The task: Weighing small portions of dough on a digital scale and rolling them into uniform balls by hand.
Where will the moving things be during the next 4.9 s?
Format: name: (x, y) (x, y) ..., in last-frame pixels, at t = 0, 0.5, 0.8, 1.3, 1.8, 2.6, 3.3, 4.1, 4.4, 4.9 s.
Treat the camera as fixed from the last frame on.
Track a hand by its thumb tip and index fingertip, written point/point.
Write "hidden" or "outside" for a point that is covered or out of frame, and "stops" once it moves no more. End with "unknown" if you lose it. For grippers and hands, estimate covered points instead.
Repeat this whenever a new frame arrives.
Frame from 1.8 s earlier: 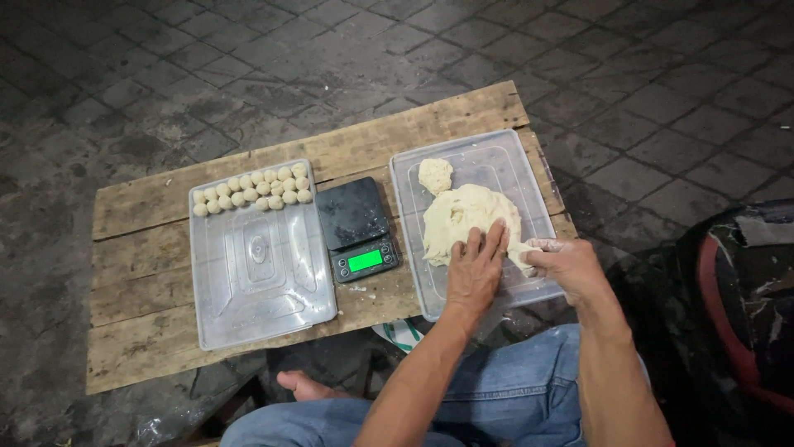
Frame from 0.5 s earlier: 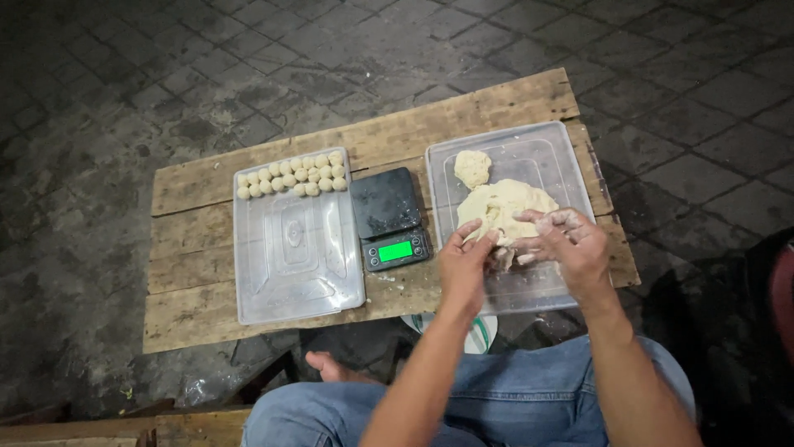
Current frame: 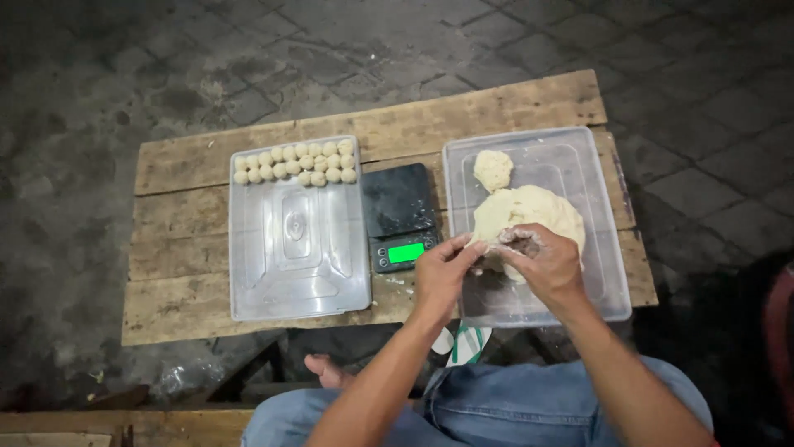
small dough portion: (489, 247) (419, 197) (400, 195) stops
left hand: (485, 244)/(478, 236) (424, 204)/(415, 190) (396, 202)/(391, 194) (394, 202)/(391, 197) (498, 234)/(484, 228) (503, 261)/(503, 251) (508, 258)/(508, 251) (456, 252)/(451, 237) (396, 205)/(392, 196) (407, 215)/(386, 180)
right hand: (498, 248)/(511, 232) (510, 220)/(511, 213) (543, 204)/(543, 201) (553, 198)/(557, 192) (558, 209)/(571, 208) (530, 249)/(534, 225) (525, 271)/(527, 239) (523, 255)/(531, 232) stops

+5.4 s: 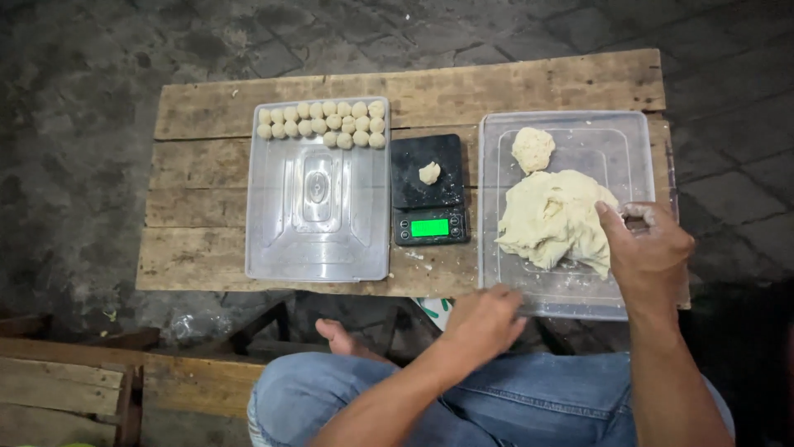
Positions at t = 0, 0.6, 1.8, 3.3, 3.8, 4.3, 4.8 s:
small dough portion: (429, 173) (429, 173) (435, 171) (418, 179) (423, 178) (422, 172) (401, 172)
left hand: (521, 319)/(512, 306) (520, 305)/(510, 294) (452, 251)/(450, 252) (407, 197)/(403, 180) (416, 185)/(413, 169) (414, 183)/(415, 175) (406, 184)/(397, 168)
right hand: (604, 207)/(624, 212) (525, 207)/(539, 198) (438, 173)/(441, 157) (427, 176)/(434, 170) (423, 180)/(427, 164) (431, 174)/(434, 163) (475, 183)/(478, 178)

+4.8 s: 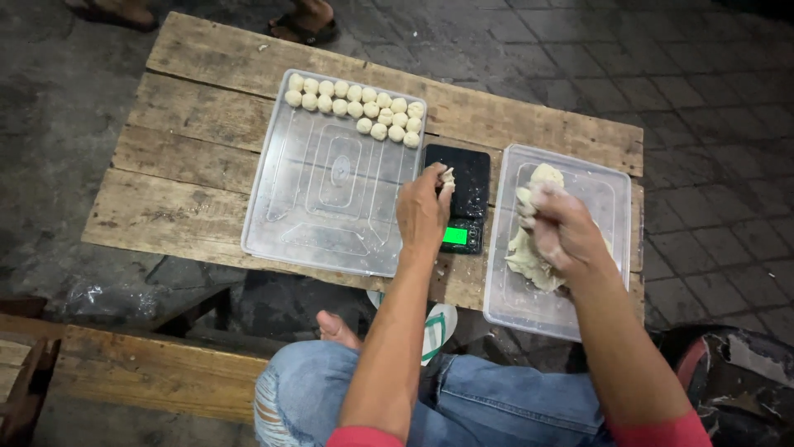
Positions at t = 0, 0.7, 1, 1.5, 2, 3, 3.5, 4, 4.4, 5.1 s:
small dough portion: (447, 178) (462, 190) (460, 188) (460, 188) (460, 188) (451, 190) (521, 250) (535, 237) (537, 239) hidden
left hand: (450, 190)/(444, 172) (476, 195)/(464, 167) (506, 208)/(496, 175) (452, 191)/(434, 167) (439, 186)/(429, 168) (437, 200)/(426, 180) (516, 252)/(512, 242) (526, 238)/(520, 218) (535, 220)/(539, 205) (523, 223)/(564, 231)
right hand: (532, 202)/(536, 199) (605, 262)/(617, 256) (596, 257)/(593, 250) (609, 261)/(621, 260) (610, 246)/(619, 242) (449, 198)/(455, 185) (514, 264)/(530, 246) (534, 253)/(541, 235) (532, 248)/(536, 239) (533, 280)/(543, 226)

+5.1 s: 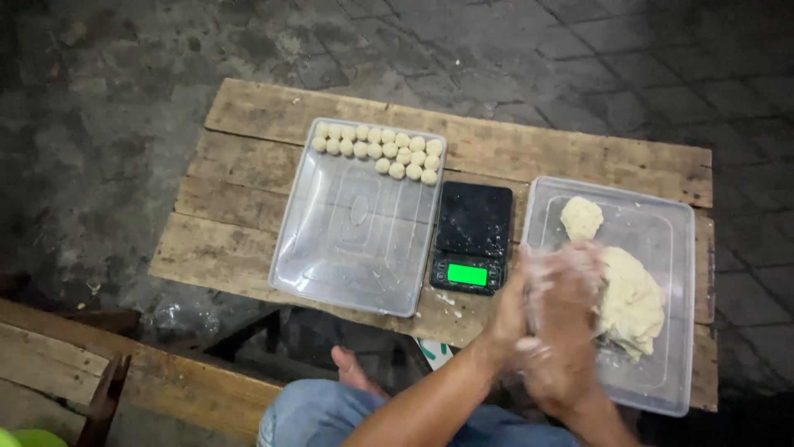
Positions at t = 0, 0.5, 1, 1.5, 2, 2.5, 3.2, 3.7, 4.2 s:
small dough portion: hidden hidden hidden (555, 301) (462, 213) (362, 149) (378, 153) stops
left hand: (539, 262)/(587, 272) (561, 300)/(581, 298) (536, 320)/(533, 283) (555, 264)/(587, 277) (476, 211)/(472, 201) (362, 162)/(362, 138) (557, 298)/(558, 270) (631, 377)/(637, 327) (637, 377)/(662, 327)
right hand: (534, 333)/(549, 271) (554, 310)/(573, 258) (549, 296)/(569, 239) (609, 284)/(646, 236) (713, 289)/(721, 280) (727, 295)/(732, 282) (664, 314)/(686, 303) (634, 328)/(660, 320) (653, 334)/(669, 328)

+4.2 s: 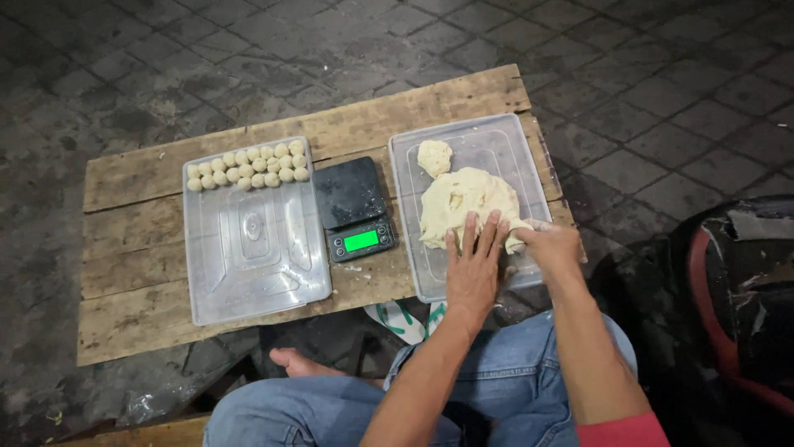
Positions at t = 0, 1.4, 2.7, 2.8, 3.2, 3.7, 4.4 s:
small dough portion: (517, 236) (455, 217) (429, 212) (404, 202) (349, 180) (344, 182) (341, 184)
left hand: (513, 270)/(506, 223) (442, 219)/(440, 210) (420, 210)/(415, 199) (400, 199)/(396, 189) (347, 177)/(339, 172) (340, 183)/(337, 170) (342, 182)/(337, 176)
right hand: (515, 232)/(528, 223) (455, 209)/(451, 209) (456, 211)/(457, 194) (474, 199)/(475, 182) (494, 185)/(494, 186) stops

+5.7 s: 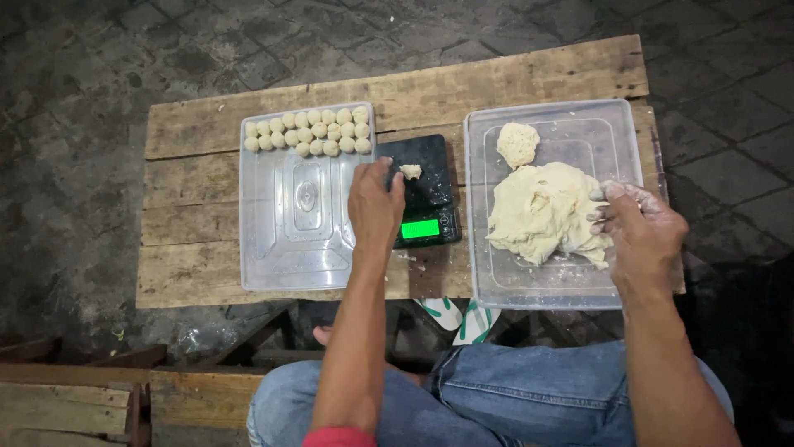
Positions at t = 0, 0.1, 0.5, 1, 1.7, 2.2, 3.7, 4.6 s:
left hand: (397, 177)/(390, 162) (404, 178)/(394, 162) (505, 303)/(500, 285) (524, 312)/(517, 300) (527, 274)/(513, 249) (508, 254)/(505, 238) (443, 242)/(447, 207) (516, 298)/(520, 307)
right hand: (610, 191)/(611, 188) (607, 199)/(617, 192) (595, 263)/(620, 253) (610, 253)/(630, 246) (584, 248)/(581, 236) (533, 256)/(549, 248) (489, 209)/(503, 204) (414, 176)/(417, 168)

